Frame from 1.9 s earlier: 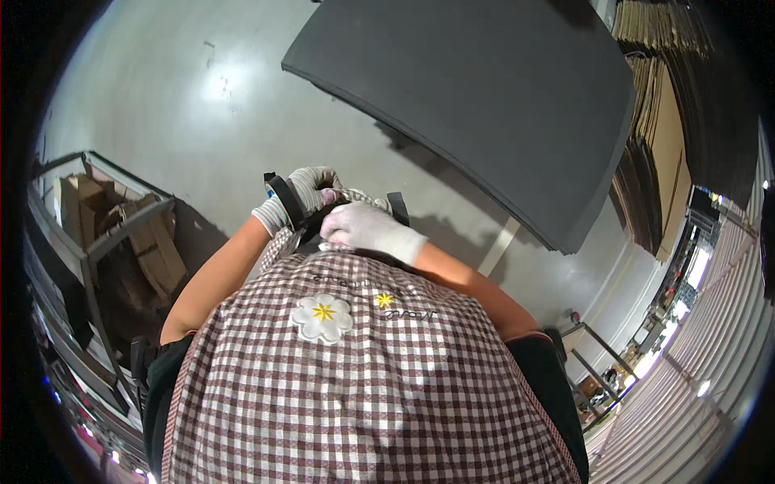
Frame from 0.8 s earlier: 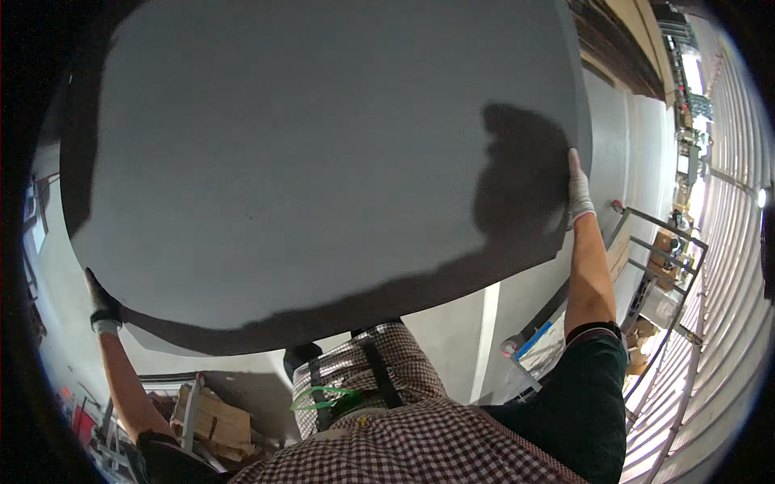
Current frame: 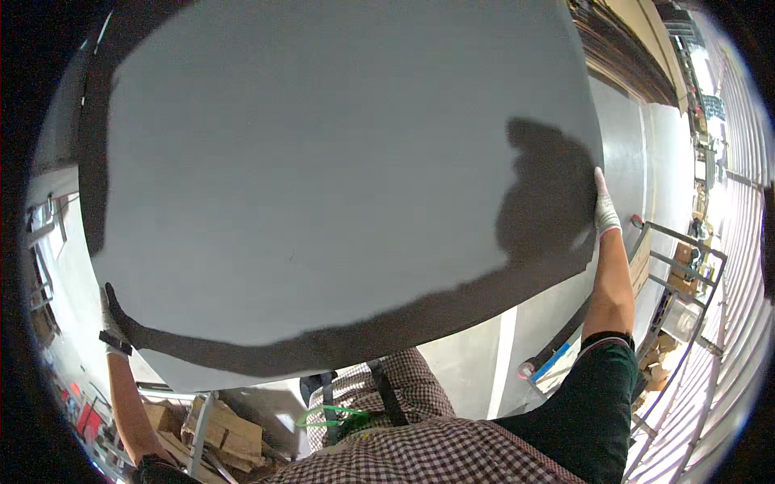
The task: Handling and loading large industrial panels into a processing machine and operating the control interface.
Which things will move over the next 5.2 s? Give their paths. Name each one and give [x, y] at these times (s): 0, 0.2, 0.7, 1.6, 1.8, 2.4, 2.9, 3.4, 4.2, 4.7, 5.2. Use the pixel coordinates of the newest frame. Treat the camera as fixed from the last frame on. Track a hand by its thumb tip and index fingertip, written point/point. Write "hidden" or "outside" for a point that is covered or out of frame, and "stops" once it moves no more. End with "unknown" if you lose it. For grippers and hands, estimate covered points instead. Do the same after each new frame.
large dark gray foam panel: [345, 167] [366, 187] [453, 231] [413, 112] [456, 122] [338, 92] [381, 241] [339, 263] outside outside hidden
left hand: [102, 291]/[113, 279] [111, 276]/[132, 268] [112, 281]/[128, 272] [113, 279]/[134, 284] [124, 265]/[153, 280] [129, 286]/[145, 293] [119, 270]/[132, 266] [122, 341]/[136, 330] [187, 464]/[185, 443] outside outside
right hand: [600, 171]/[584, 177] [603, 185]/[583, 188] [580, 262]/[577, 256] [577, 221]/[576, 221] [582, 217]/[579, 219] [586, 217]/[578, 215] [649, 250]/[639, 231] [568, 308]/[561, 300] [585, 370]/[593, 348] [585, 424]/[593, 393] unknown

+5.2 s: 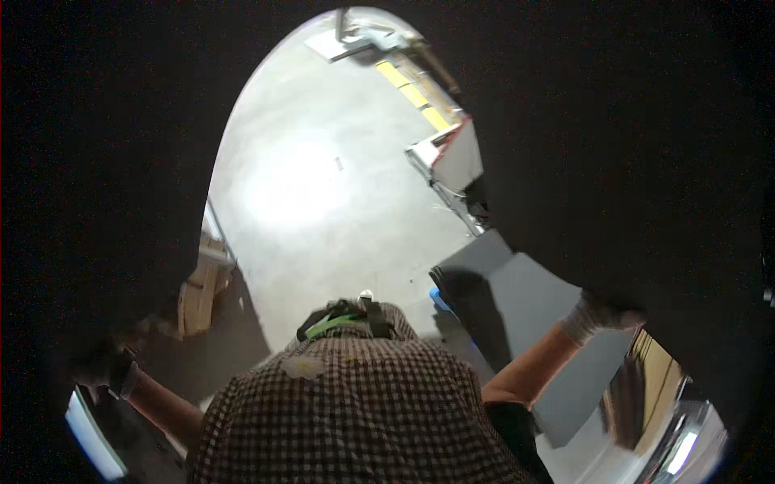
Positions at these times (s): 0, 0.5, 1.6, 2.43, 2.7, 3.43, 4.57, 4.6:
large dark gray foam panel: [581, 109] outside outside hidden hidden hidden hidden hidden
left hand: [63, 349]/[61, 327] [61, 304]/[64, 305] [82, 84]/[75, 102] [80, 88]/[76, 100] [76, 93]/[72, 103] unknown
right hand: [649, 314]/[659, 272] [478, 4]/[492, 2] outside outside unknown

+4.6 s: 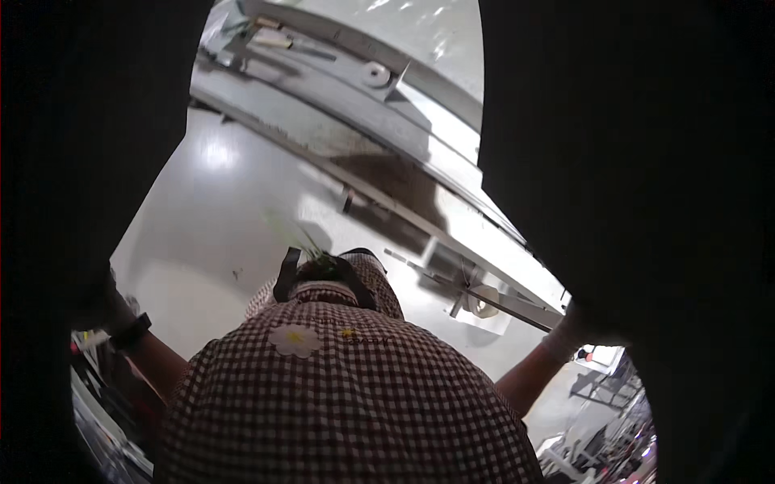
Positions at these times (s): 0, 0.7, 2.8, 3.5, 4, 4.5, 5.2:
large dark gray foam panel: [605, 133] outside [460, 10] [444, 41] [424, 66] [415, 83] [416, 88]
left hand: [57, 292]/[59, 261] outside outside outside outside outside outside
right hand: [641, 332]/[635, 280] [698, 169]/[686, 150] [593, 120]/[587, 129] [577, 158]/[573, 174] [577, 158]/[571, 168] [581, 171]/[577, 184] [579, 175]/[575, 191]

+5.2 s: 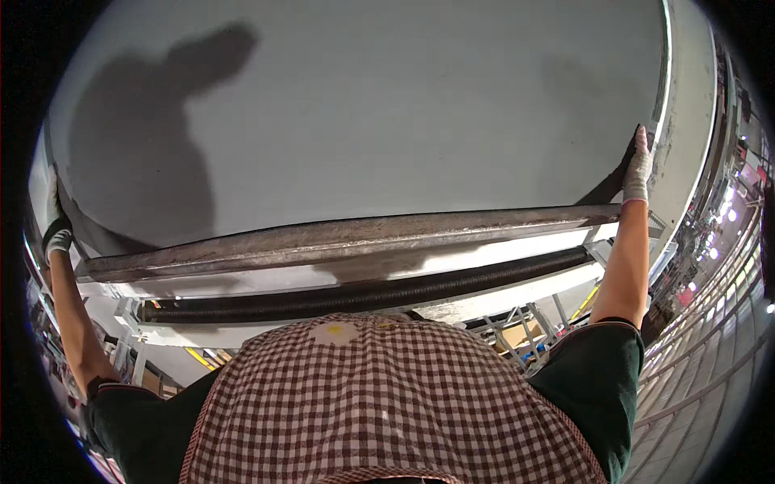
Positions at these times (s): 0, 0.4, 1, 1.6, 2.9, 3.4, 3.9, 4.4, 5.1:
large dark gray foam panel: [357, 67] [373, 35] [387, 26] outside stops
left hand: [55, 177]/[59, 170] [63, 176]/[63, 174] [57, 164]/[60, 159] [177, 304]/[125, 315] [527, 132]/[550, 112] [535, 160]/[559, 132] [556, 189]/[575, 165] [570, 191]/[586, 168] [541, 169]/[574, 136]
right hand: [643, 128]/[632, 129] [627, 123]/[621, 135] [635, 123]/[626, 141] [635, 143]/[652, 134] [637, 277]/[649, 276] [636, 274]/[645, 270] [636, 273]/[648, 267] [638, 266]/[643, 265] [636, 280]/[647, 284]

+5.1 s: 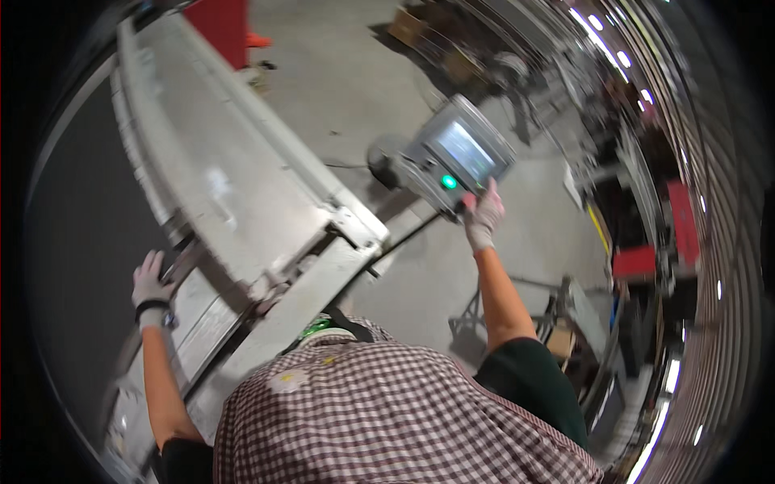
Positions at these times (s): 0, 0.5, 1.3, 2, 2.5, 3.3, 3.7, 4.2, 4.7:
left hand: [172, 285]/[163, 251] [163, 291]/[158, 254] [189, 287]/[177, 254] outside unknown
right hand: [474, 197]/[492, 179] [479, 188]/[489, 171] [360, 358]/[380, 338] [236, 474]/[233, 462] outside [124, 477]/[121, 469] [114, 457]/[113, 451] [124, 453]/[119, 451] [114, 450]/[117, 447]

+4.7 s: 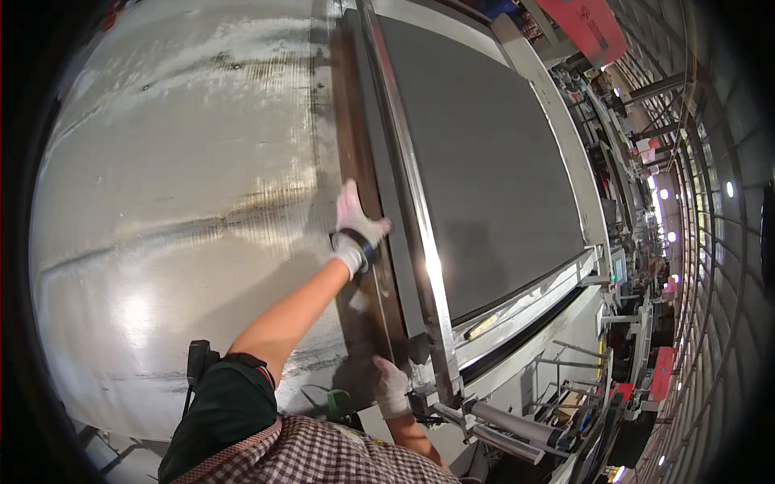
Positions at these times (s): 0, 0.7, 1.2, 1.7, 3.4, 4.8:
long rusty brown metal bar: [362, 200] [370, 251] [360, 208] stops
left hand: [386, 219]/[349, 182] [385, 223]/[345, 186] [333, 277]/[308, 257] [491, 424]/[489, 424] [535, 240]/[535, 233] [525, 408]/[514, 407]
right hand: [377, 360]/[374, 356] [371, 361]/[375, 348] [398, 443]/[389, 435] [508, 413]/[502, 407] [615, 280]/[623, 278] [536, 378]/[534, 367]

